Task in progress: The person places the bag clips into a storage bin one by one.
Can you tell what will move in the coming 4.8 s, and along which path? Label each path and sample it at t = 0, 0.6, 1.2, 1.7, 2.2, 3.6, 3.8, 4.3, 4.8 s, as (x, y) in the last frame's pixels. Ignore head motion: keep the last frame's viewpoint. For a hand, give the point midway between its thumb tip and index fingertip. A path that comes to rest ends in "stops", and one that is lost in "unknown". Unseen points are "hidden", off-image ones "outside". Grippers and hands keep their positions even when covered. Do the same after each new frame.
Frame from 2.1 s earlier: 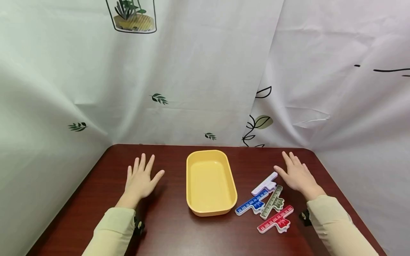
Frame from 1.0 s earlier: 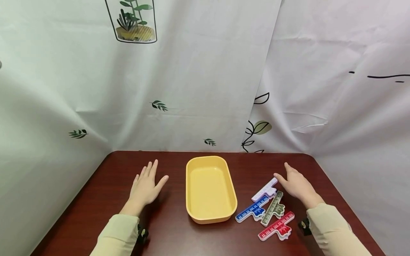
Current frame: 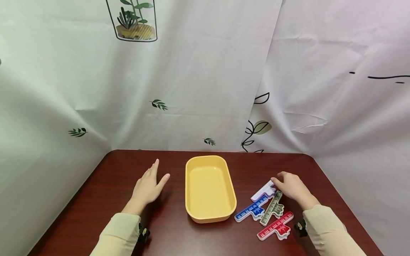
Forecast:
left hand: (158, 168) (163, 170) (169, 172) (175, 176) (181, 180) (184, 183) stops
right hand: (275, 180) (275, 185) (273, 187) (272, 190) (271, 193) (268, 197) (268, 196) (268, 193) (269, 189)

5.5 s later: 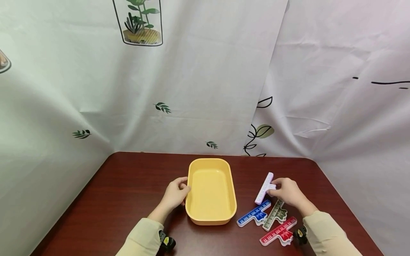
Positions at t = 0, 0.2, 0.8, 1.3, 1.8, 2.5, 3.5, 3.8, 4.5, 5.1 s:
pale lilac bag clip: (265, 188) (263, 188) (260, 187) (258, 187) (256, 188) (251, 189) (244, 190) (244, 190) (241, 189) (237, 189)
right hand: (270, 191) (269, 191) (265, 190) (262, 189) (260, 189) (254, 190) (247, 191) (246, 192) (243, 191) (240, 192)

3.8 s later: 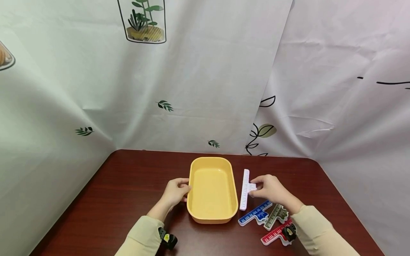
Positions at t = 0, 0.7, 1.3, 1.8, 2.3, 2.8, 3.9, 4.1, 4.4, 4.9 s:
pale lilac bag clip: (245, 189) (243, 188) (239, 188) (234, 190) (231, 191) (227, 189) (220, 189) (220, 188) (218, 187) (215, 188)
right hand: (248, 191) (245, 190) (241, 191) (236, 193) (233, 193) (228, 192) (221, 192) (221, 191) (219, 190) (216, 191)

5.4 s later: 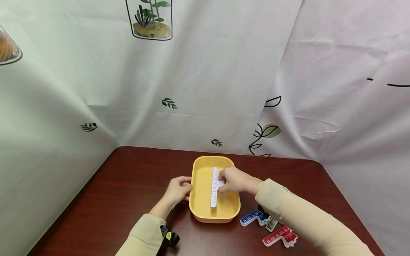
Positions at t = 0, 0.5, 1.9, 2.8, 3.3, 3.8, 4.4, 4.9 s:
pale lilac bag clip: (215, 187) (212, 186) (206, 186) (202, 185) (201, 185) (199, 186) stops
right hand: (216, 190) (213, 189) (208, 188) (203, 186) (203, 186) (201, 188) stops

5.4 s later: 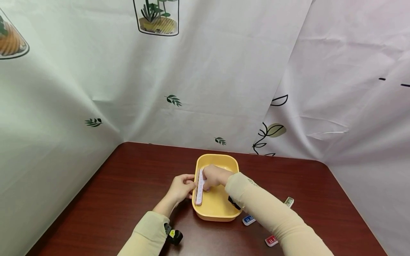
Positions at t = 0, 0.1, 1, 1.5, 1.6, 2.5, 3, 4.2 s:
right hand: (202, 189) (202, 189) (202, 190) (203, 189) (203, 189) (203, 183) (204, 182) (207, 179)

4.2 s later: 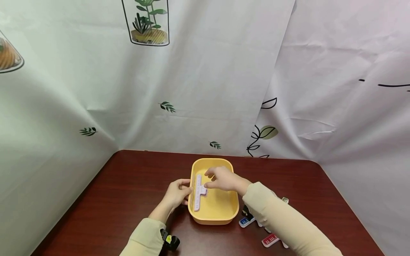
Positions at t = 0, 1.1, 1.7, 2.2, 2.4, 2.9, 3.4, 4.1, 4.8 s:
right hand: (202, 183) (209, 180) (212, 180) (215, 180) (217, 180) (221, 182) (227, 186) (233, 190) (239, 193)

